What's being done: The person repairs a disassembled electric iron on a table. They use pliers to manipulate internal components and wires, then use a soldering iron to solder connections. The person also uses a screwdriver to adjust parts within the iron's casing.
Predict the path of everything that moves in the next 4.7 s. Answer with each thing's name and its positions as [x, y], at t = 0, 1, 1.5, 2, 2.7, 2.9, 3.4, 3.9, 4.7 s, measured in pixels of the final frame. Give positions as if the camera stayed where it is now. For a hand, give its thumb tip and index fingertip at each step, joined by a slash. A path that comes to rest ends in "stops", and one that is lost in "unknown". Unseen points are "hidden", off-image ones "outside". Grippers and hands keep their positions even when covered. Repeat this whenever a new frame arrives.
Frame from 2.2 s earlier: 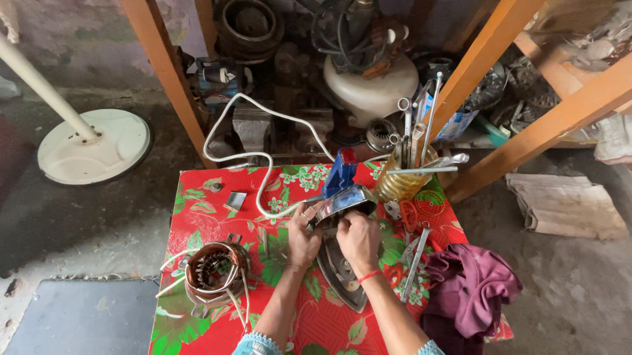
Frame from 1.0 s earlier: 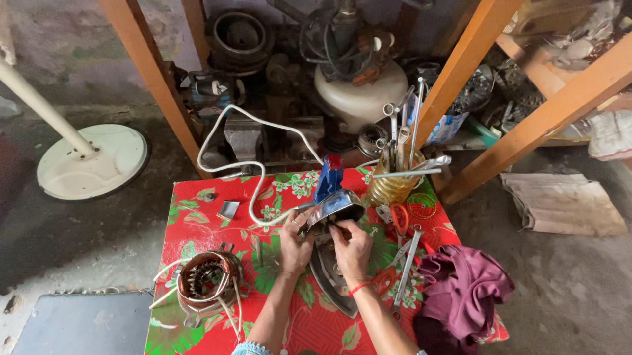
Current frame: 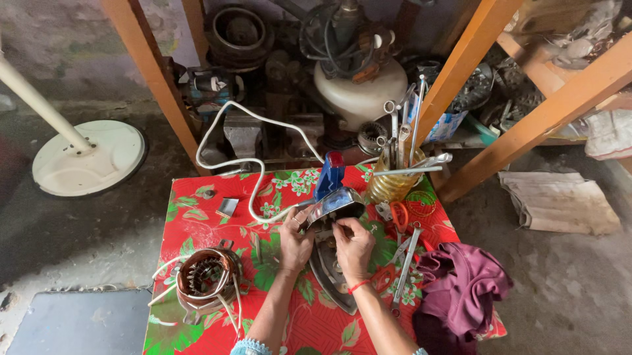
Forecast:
left hand: [309, 232]/[315, 204] [310, 234]/[314, 204] [309, 233]/[315, 206] [309, 232]/[316, 206] [310, 234]/[317, 208] [310, 228]/[310, 214] [315, 223]/[311, 218] stops

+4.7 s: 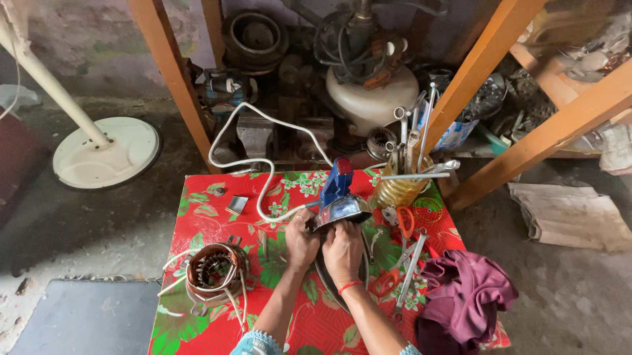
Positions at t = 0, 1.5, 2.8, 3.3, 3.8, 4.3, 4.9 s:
left hand: [319, 227]/[314, 221] [319, 227]/[313, 222] [322, 231]/[315, 202] [330, 230]/[319, 212] stops
right hand: [332, 228]/[332, 224] [328, 231]/[333, 228] [339, 227]/[358, 204] [341, 226]/[348, 215] [341, 224]/[348, 216] [342, 225]/[346, 220] [339, 221]/[340, 216]

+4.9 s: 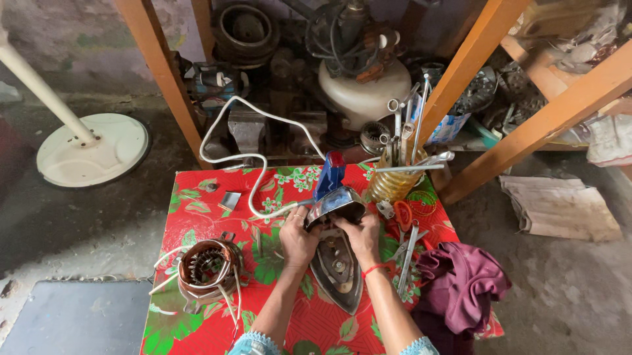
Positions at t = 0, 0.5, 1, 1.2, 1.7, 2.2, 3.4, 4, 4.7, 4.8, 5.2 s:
right hand: [335, 217]/[336, 211] [333, 217]/[339, 210] [333, 215]/[345, 208] [333, 213]/[347, 207] [329, 220]/[343, 203] [327, 219]/[347, 203] [329, 220]/[344, 206] [329, 222]/[344, 207] [327, 221]/[343, 204] stops

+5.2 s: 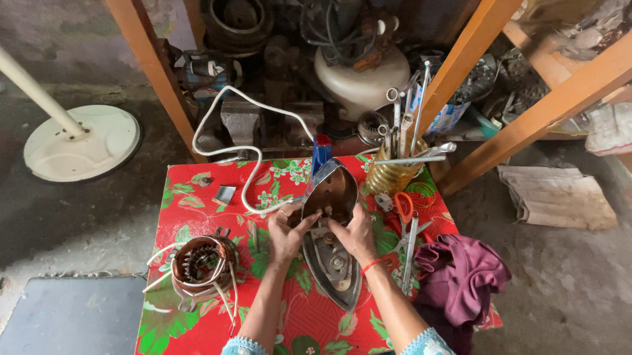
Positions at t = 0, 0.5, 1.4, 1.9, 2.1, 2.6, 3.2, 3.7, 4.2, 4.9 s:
right hand: [325, 220]/[338, 192] [322, 218]/[346, 193] [323, 218]/[346, 194] [323, 219]/[346, 195] [322, 219]/[343, 195] [323, 220]/[337, 202] [325, 217]/[335, 200] [324, 215]/[339, 197] [328, 222]/[352, 188] [321, 220]/[350, 198]

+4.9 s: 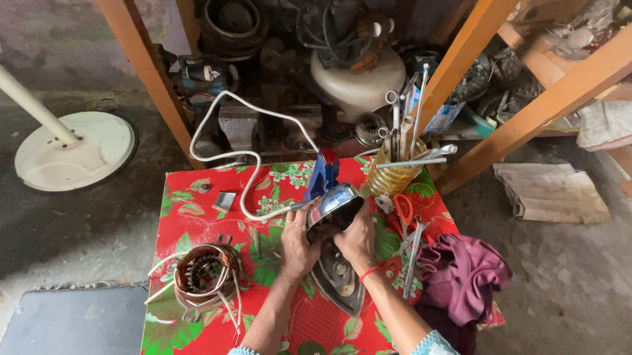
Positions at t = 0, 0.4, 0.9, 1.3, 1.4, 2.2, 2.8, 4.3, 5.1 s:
left hand: [323, 229]/[315, 199] [317, 233]/[315, 197] [312, 234]/[311, 201] [312, 239]/[319, 211] [314, 241]/[321, 214] [314, 232]/[321, 209] [311, 238]/[320, 209] [312, 234]/[314, 204] [312, 234]/[314, 207]
right hand: [322, 224]/[350, 201] [320, 223]/[337, 206] [332, 238]/[339, 223] [339, 232]/[340, 220] [337, 227]/[338, 222] [326, 223]/[330, 221] [329, 220]/[331, 220] [343, 251]/[353, 253] [338, 233]/[341, 222]

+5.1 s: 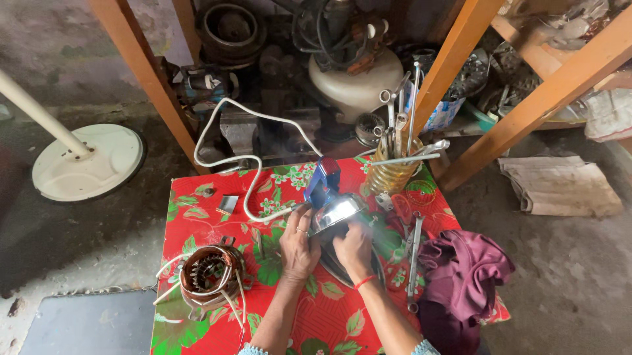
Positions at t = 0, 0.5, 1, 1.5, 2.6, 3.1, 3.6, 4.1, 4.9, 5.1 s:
silver combination wrench: [415, 261] [415, 261] [415, 261] [410, 245] [369, 245] [371, 241] [371, 237] [369, 230] stops
left hand: [310, 234]/[311, 208] [310, 234]/[310, 207] [307, 232]/[302, 203] [304, 232]/[299, 203] [305, 232]/[300, 201] [304, 232]/[299, 202] [304, 231]/[300, 201] [304, 232]/[300, 201] [320, 246]/[292, 232] [320, 245]/[291, 231]
right hand: [339, 233]/[341, 223] [333, 235]/[336, 227] [334, 226]/[333, 218] [405, 250]/[419, 239] [365, 242]/[366, 245] [361, 237]/[361, 239] [359, 236]/[364, 234] stops

